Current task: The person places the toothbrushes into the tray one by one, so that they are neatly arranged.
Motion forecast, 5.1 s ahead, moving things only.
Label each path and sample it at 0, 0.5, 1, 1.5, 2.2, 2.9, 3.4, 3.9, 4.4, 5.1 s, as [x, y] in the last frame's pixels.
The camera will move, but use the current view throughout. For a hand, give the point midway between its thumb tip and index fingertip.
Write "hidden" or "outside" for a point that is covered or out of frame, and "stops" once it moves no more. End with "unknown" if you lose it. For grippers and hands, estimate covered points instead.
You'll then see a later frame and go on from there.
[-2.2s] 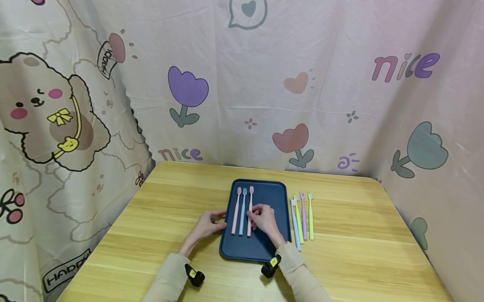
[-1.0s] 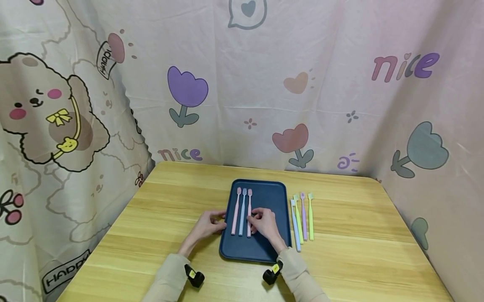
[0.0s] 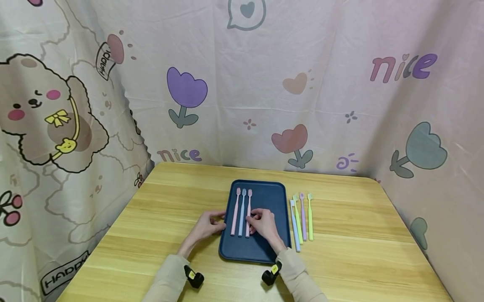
right hand: [242, 217] [242, 217] [243, 217] [250, 214] [308, 213] [308, 215] [308, 216] [306, 218] [306, 219] [309, 214]

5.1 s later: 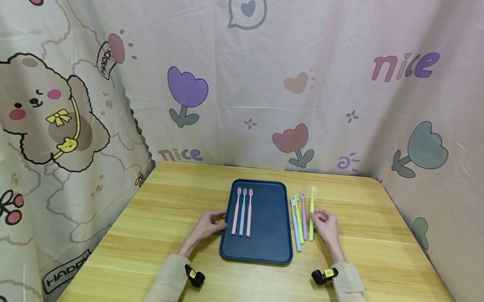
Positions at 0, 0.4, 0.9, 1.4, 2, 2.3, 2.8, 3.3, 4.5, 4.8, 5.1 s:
lime green toothbrush: [312, 214] [311, 208] [300, 208] [289, 209] [275, 210] [268, 211] [261, 214] [258, 215] stops
right hand: [309, 214] [308, 210] [295, 211] [285, 211] [269, 213] [261, 214] [255, 217] [251, 216] stops

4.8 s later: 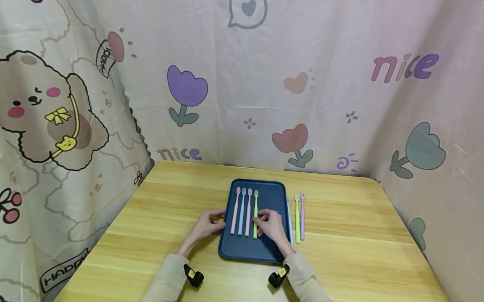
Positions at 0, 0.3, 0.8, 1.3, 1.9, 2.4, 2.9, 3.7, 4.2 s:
right hand: [250, 218] [250, 217] [249, 217] [249, 217] [249, 217] [249, 217] [249, 217] [271, 211] [306, 214]

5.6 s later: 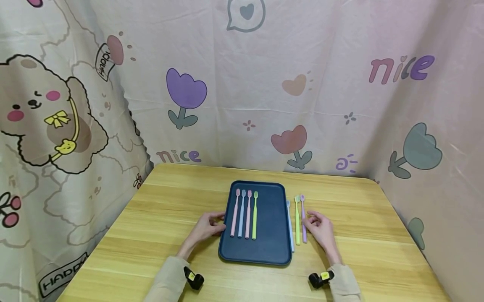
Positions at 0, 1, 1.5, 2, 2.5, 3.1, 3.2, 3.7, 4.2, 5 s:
purple toothbrush: [304, 219] [306, 220] [306, 221] [307, 219] [307, 216] [299, 214] [297, 214] [286, 214] [276, 214] [265, 215]
right hand: [302, 219] [301, 222] [302, 223] [304, 220] [302, 216] [294, 216] [292, 216] [280, 217] [269, 220] [259, 220]

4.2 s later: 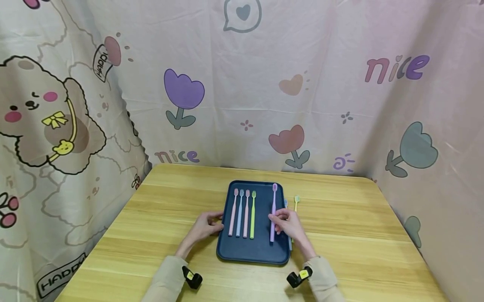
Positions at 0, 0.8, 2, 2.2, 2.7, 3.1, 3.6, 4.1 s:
purple toothbrush: [273, 213] [263, 215] stops
right hand: [267, 219] [256, 220] stops

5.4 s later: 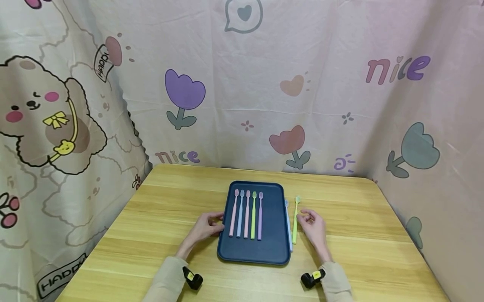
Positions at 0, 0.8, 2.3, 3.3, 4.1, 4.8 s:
lime green toothbrush: [296, 220] [296, 220] [299, 222] [299, 217] [284, 213] [273, 214]
right hand: [295, 216] [294, 219] [295, 223] [295, 214] [279, 214] [267, 217]

